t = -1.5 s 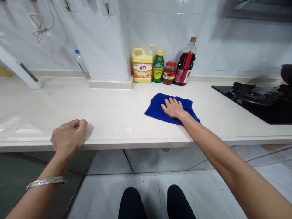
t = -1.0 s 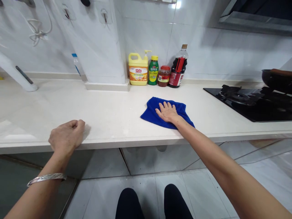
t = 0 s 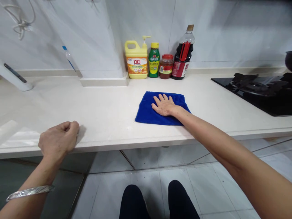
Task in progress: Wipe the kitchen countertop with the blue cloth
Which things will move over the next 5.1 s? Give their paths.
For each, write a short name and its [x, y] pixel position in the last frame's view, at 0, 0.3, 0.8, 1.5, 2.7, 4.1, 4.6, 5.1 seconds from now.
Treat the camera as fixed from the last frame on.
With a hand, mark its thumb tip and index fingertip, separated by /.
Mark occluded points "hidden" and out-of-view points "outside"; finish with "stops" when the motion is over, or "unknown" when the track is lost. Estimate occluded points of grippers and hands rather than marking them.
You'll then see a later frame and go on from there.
blue cloth: [163, 109] [161, 106] [162, 106] [162, 106] [164, 109] [173, 111] [162, 121] [149, 119]
left hand: [74, 124]/[76, 132] [75, 124]/[75, 131] [74, 124]/[75, 132] [75, 124]/[76, 130] [74, 123]/[75, 128] [74, 124]/[76, 127] [75, 124]/[79, 128] [133, 113]/[132, 107]
right hand: [151, 104]/[154, 97] [150, 102]/[153, 95] [150, 101]/[154, 95] [151, 101]/[154, 95] [152, 104]/[155, 98] [164, 105]/[169, 100] [149, 117]/[155, 108] [132, 115]/[137, 104]

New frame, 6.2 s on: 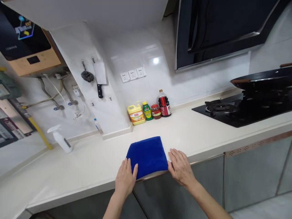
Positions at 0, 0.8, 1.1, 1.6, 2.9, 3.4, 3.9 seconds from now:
blue cloth: [146, 156] [141, 157] [140, 152] [139, 149] [145, 158] [148, 148] [135, 151]
left hand: [137, 168]/[133, 161] [153, 145]/[151, 141] [150, 141]/[149, 137] [149, 140]/[147, 135] [159, 147]/[155, 141] [159, 136]/[155, 133] [144, 141]/[142, 138]

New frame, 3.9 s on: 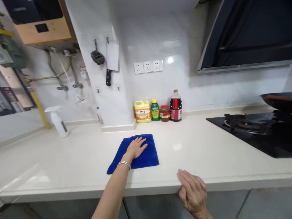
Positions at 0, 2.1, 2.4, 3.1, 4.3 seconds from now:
blue cloth: [135, 153] [107, 147] [117, 148] [140, 158] [142, 161]
left hand: [147, 144]/[145, 140] [121, 140]/[122, 135] [131, 141]/[131, 136] [155, 150]/[152, 143] [142, 154]/[142, 148]

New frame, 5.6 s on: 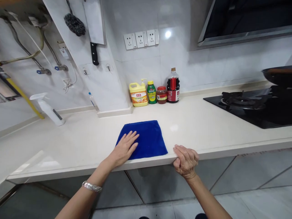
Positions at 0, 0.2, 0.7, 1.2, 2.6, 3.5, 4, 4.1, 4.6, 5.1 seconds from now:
blue cloth: [142, 140] [139, 141] [140, 141] [142, 140] [140, 140] [144, 138] [146, 127] [145, 126] [146, 118] [145, 114]
left hand: [138, 144]/[140, 135] [157, 149]/[160, 139] [164, 156]/[169, 146] [137, 147]/[139, 135] [136, 151]/[134, 139] [140, 146]/[137, 136] [143, 130]/[140, 125] [143, 128]/[140, 123] [143, 121]/[141, 117] [143, 116]/[141, 113]
right hand: [179, 158]/[174, 149] [179, 158]/[174, 148] [178, 157]/[174, 148] [178, 158]/[174, 149] [148, 141]/[149, 132] [150, 138]/[150, 130] [150, 128]/[151, 123] [149, 127]/[151, 121] [148, 120]/[150, 115] [147, 115]/[149, 111]

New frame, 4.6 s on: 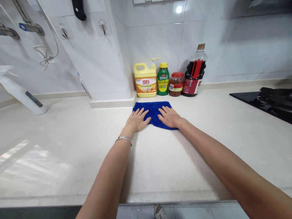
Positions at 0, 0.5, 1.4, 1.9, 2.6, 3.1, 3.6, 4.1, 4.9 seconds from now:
blue cloth: [153, 114] [152, 108] [156, 116] [159, 123] [176, 149] [208, 144] [206, 130] [188, 113] [180, 102]
left hand: [151, 118]/[147, 111] [150, 111]/[147, 106] unknown
right hand: [156, 116]/[158, 109] [155, 110]/[157, 104] unknown

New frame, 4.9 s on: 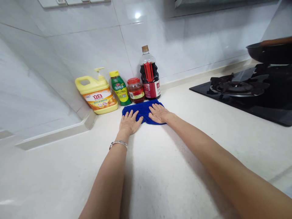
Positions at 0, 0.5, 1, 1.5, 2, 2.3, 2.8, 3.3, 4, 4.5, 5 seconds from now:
blue cloth: [144, 112] [147, 113] [155, 112] [155, 111] [160, 124] [168, 139] [175, 155] [174, 159] [116, 183] [98, 201] [93, 203]
left hand: [142, 117]/[137, 111] [145, 120]/[140, 113] [154, 119]/[147, 112] unknown
right hand: [148, 114]/[150, 107] [152, 115]/[153, 107] [160, 113]/[161, 106] [161, 111]/[161, 104] [169, 124]/[168, 114] [180, 140]/[175, 125] [194, 159]/[185, 137] [191, 160]/[185, 138] [131, 184]/[133, 155] unknown

